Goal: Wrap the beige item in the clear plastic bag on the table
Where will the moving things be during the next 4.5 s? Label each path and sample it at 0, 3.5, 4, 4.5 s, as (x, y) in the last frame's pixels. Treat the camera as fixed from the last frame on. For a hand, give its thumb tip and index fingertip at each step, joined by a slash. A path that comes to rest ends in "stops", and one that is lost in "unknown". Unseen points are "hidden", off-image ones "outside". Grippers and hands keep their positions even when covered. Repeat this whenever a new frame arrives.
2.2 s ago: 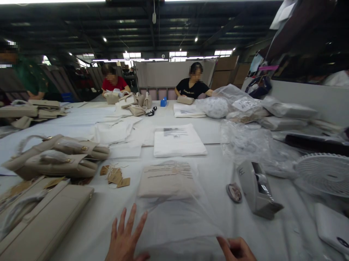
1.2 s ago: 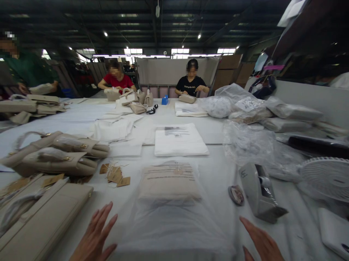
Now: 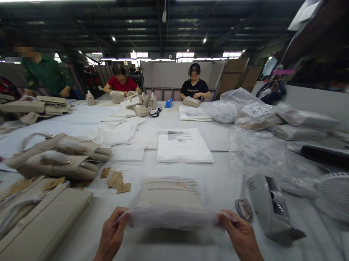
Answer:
clear plastic bag with beige item inside: (171, 204) hidden hidden (172, 213)
small clear packet with white label: hidden hidden (258, 152) (241, 225)
right hand: (218, 213)/(216, 216) (248, 152)/(252, 155) (254, 150)/(255, 150) (251, 237)/(245, 224)

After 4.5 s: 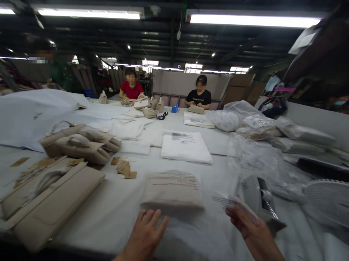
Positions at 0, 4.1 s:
small clear packet with white label: (229, 203) (167, 189)
left hand: (156, 231)/(166, 222) (126, 220)/(145, 202)
right hand: (235, 208)/(233, 204) (248, 247)/(238, 225)

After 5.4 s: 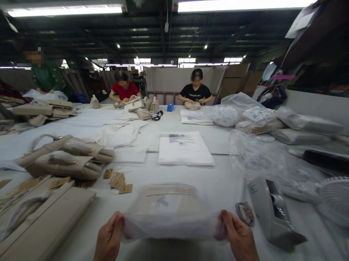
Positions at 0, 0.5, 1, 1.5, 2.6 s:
left hand: (123, 215)/(124, 224) (134, 209)/(136, 217) (136, 212)/(139, 221) (135, 214)/(138, 225) (176, 242)/(178, 219)
right hand: (222, 211)/(221, 224) (209, 214)/(208, 229) (206, 215)/(206, 231) (221, 229)/(220, 213) (187, 231)/(179, 215)

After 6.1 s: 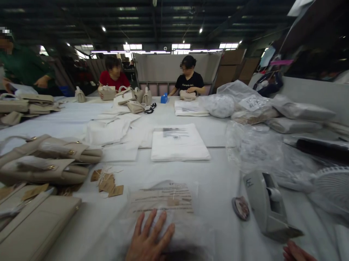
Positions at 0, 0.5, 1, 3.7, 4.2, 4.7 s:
clear plastic bag with beige item inside: (162, 216) (164, 219) (161, 217) (159, 208) (159, 212) (160, 218)
strip of clear tape: (274, 241) (251, 237) (178, 199) hidden hidden hidden
strip of clear tape: hidden hidden hidden (299, 247) outside (229, 238)

